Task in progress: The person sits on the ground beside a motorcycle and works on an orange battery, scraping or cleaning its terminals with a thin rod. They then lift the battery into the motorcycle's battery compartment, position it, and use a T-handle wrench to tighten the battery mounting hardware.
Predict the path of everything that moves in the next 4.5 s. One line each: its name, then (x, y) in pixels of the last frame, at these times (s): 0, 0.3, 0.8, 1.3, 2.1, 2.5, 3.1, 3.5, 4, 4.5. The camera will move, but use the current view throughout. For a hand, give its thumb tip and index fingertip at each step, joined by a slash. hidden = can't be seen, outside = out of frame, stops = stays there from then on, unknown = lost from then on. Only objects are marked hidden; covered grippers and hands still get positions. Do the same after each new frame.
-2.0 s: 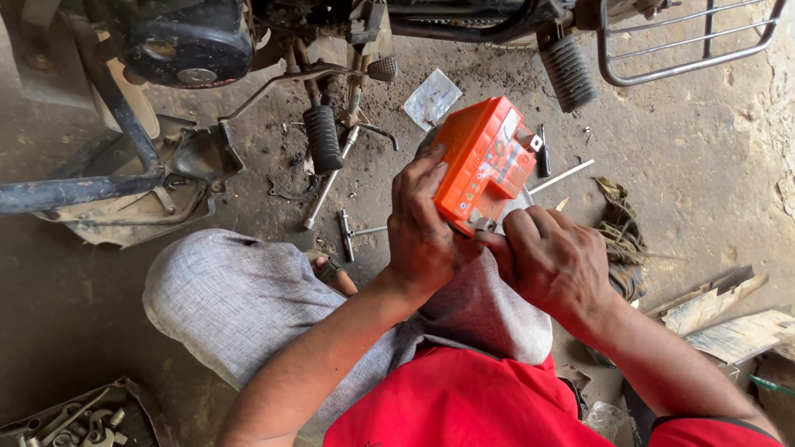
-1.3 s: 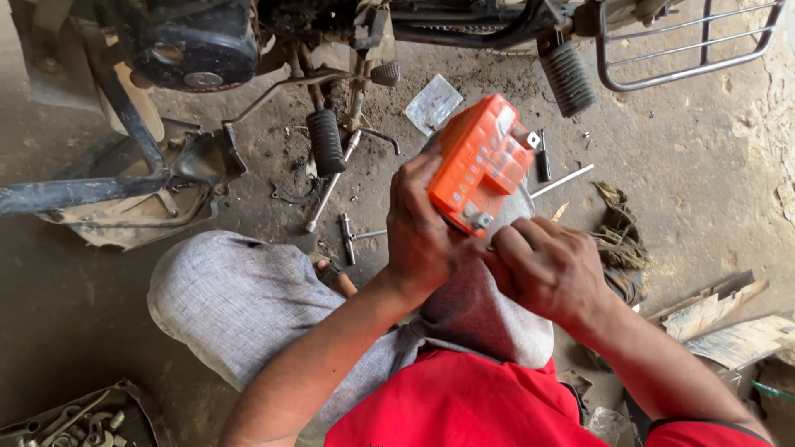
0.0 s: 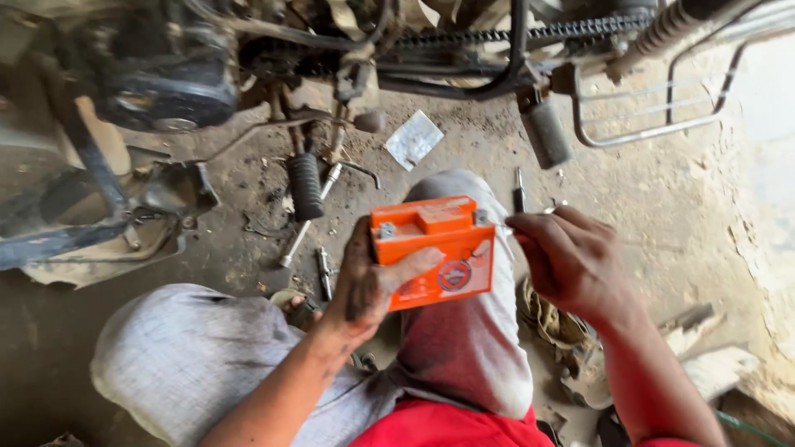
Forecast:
orange battery: (432, 252) (438, 248) (436, 245) (436, 245) (405, 272) (370, 308) (309, 236) (271, 225) (345, 229) (350, 201)
thin flat metal rod: hidden (640, 192) (633, 200) (626, 207) hidden hidden hidden hidden hidden hidden
left hand: (434, 254)/(430, 217) (435, 246)/(428, 212) (437, 250)/(421, 214) (439, 254)/(412, 217) (393, 296)/(378, 229) (339, 354)/(346, 258) (318, 292)/(267, 208) (271, 288)/(221, 197) (332, 289)/(291, 192) (323, 208)/(312, 192)
right hand: (524, 224)/(517, 216) (514, 210)/(509, 204) (519, 212)/(503, 199) (527, 223)/(500, 200) (553, 216)/(562, 195) (447, 192)/(439, 189) (415, 170)/(420, 165) (387, 206)/(390, 154) (372, 275)/(360, 180) unknown

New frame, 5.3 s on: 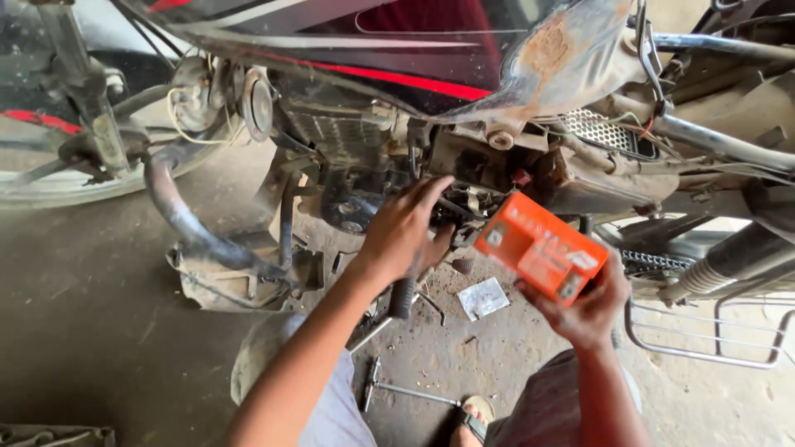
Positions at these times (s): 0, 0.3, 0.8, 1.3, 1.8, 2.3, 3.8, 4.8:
orange battery: (542, 247) (508, 205) (482, 189) (479, 178) (481, 174) (477, 177) (510, 331) (580, 299)
battery lead with red cap: (522, 178) (522, 178) (522, 178) (522, 178) (522, 178) (522, 178) (522, 178) (541, 172)
left hand: (448, 222)/(438, 172) (433, 206)/(424, 199) (445, 212)/(434, 180) (445, 202)/(430, 182) (450, 196)/(430, 171) (473, 209)/(432, 138) (478, 358)/(487, 287) (538, 181)/(531, 166)
right hand: (517, 280)/(570, 243) (489, 244)/(543, 194) (469, 228)/(521, 170) (469, 220)/(526, 154) (469, 220)/(534, 162) (465, 221)/(532, 163) (555, 230)/(551, 221) (597, 330)/(604, 280)

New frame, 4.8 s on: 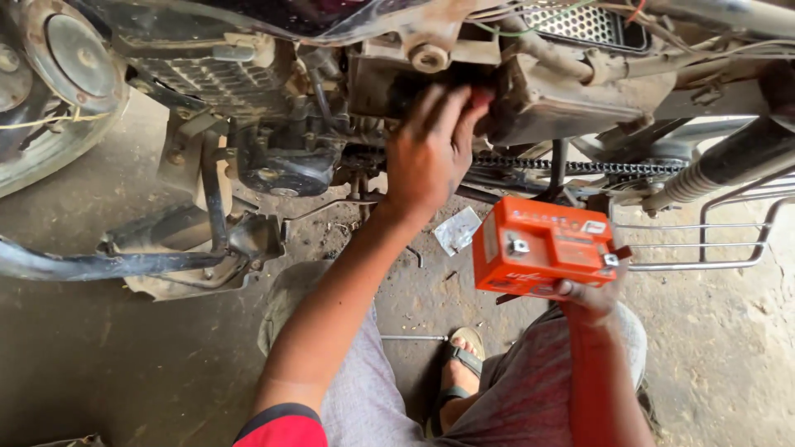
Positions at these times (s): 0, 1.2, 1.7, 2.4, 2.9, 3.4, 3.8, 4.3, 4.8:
orange battery: (547, 248) (556, 247) (555, 247) (454, 170) (378, 118) (381, 98) (377, 101) (388, 92) (381, 81)
thin flat metal rod: (547, 286) (640, 250) (641, 243) hidden hidden hidden hidden hidden hidden
battery lead with red cap: (482, 96) (494, 110) hidden hidden hidden hidden hidden hidden hidden
black battery cable: hidden hidden hidden (343, 176) (347, 175) (351, 175) (355, 175) (362, 171) (362, 171)
left hand: (479, 110)/(467, 89) (478, 124)/(486, 94) (438, 163)/(475, 125) (314, 144)/(315, 136) (346, 167)/(319, 112) (344, 146)/(334, 128) (342, 116)/(323, 133) (357, 118)/(311, 124) (354, 93)/(253, 69)
right hand: (567, 285)/(575, 220) (580, 294)/(586, 220) (573, 282)/(587, 225) (442, 231)/(514, 154) (384, 174)/(447, 101) (415, 133)/(448, 104) (398, 121)/(439, 96) (416, 110)/(444, 138) (409, 93)/(438, 123)

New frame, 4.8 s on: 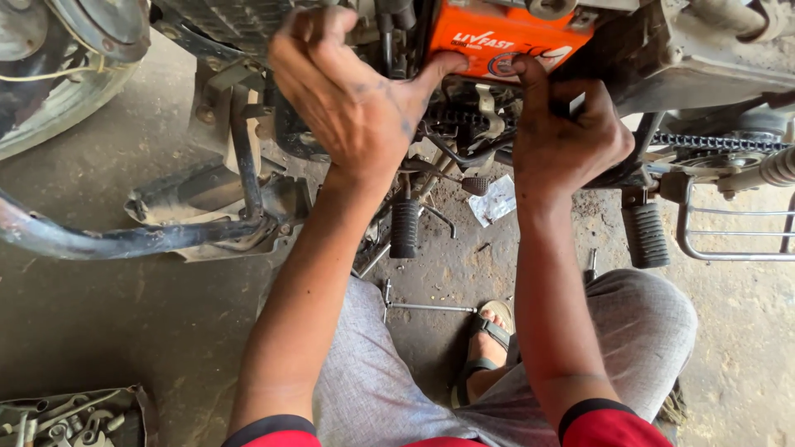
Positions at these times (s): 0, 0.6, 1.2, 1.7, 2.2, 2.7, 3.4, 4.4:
orange battery: (507, 41) (503, 68) stops
black battery cable: (452, 153) (452, 153) hidden hidden hidden hidden (436, 170) (440, 162)
left hand: (467, 55)/(342, 17) (446, 100)/(329, 47) (483, 219)/(439, 191) (514, 228)/(490, 199) (513, 240)/(493, 209) (497, 241)/(483, 195) (416, 156)/(396, 148) (421, 158)/(420, 138)
right hand: (522, 56)/(551, 97) (399, 319)/(420, 316) (463, 265)/(461, 262) (524, 279)/(524, 277) (508, 267)/(511, 265) (410, 283)/(410, 278) (423, 324)/(419, 317) (491, 256)/(474, 244)

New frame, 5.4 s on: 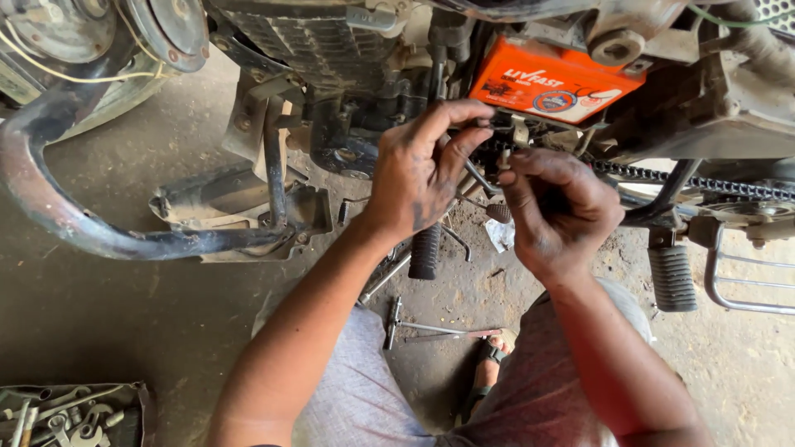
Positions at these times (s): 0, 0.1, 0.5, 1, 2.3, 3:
small terminal bolt: (506, 158) (508, 151) (509, 140) (516, 132) (503, 69) (533, 55)
left hand: (484, 133)/(485, 114) (486, 131)/(493, 108) (488, 126)/(496, 92) (491, 130)/(500, 94) (459, 94)/(467, 66) (470, 90)/(498, 42)
right hand: (510, 173)/(521, 167) (511, 160)/(522, 157) (508, 149)/(522, 151) (521, 142)/(550, 140) (507, 82)/(515, 97) (540, 62)/(546, 69)

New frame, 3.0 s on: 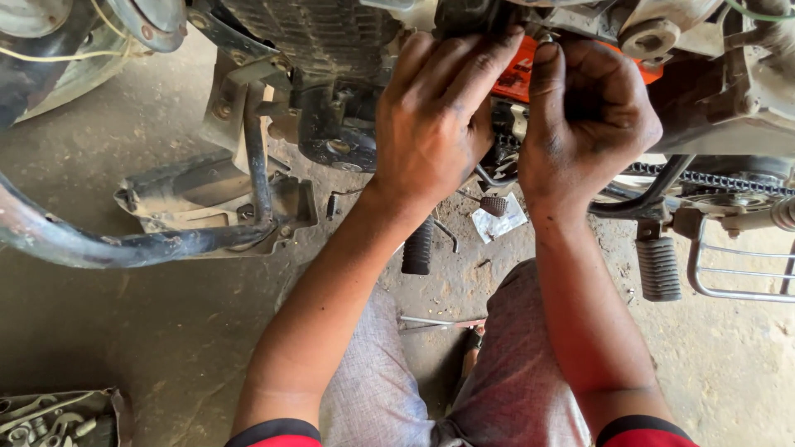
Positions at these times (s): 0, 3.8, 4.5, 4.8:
T-handle socket wrench: (420, 320) (420, 320) (354, 319) (357, 311)
right hand: (553, 47)/(558, 54) (371, 285)/(376, 284) (369, 306)/(372, 299) (365, 314)/(366, 311)

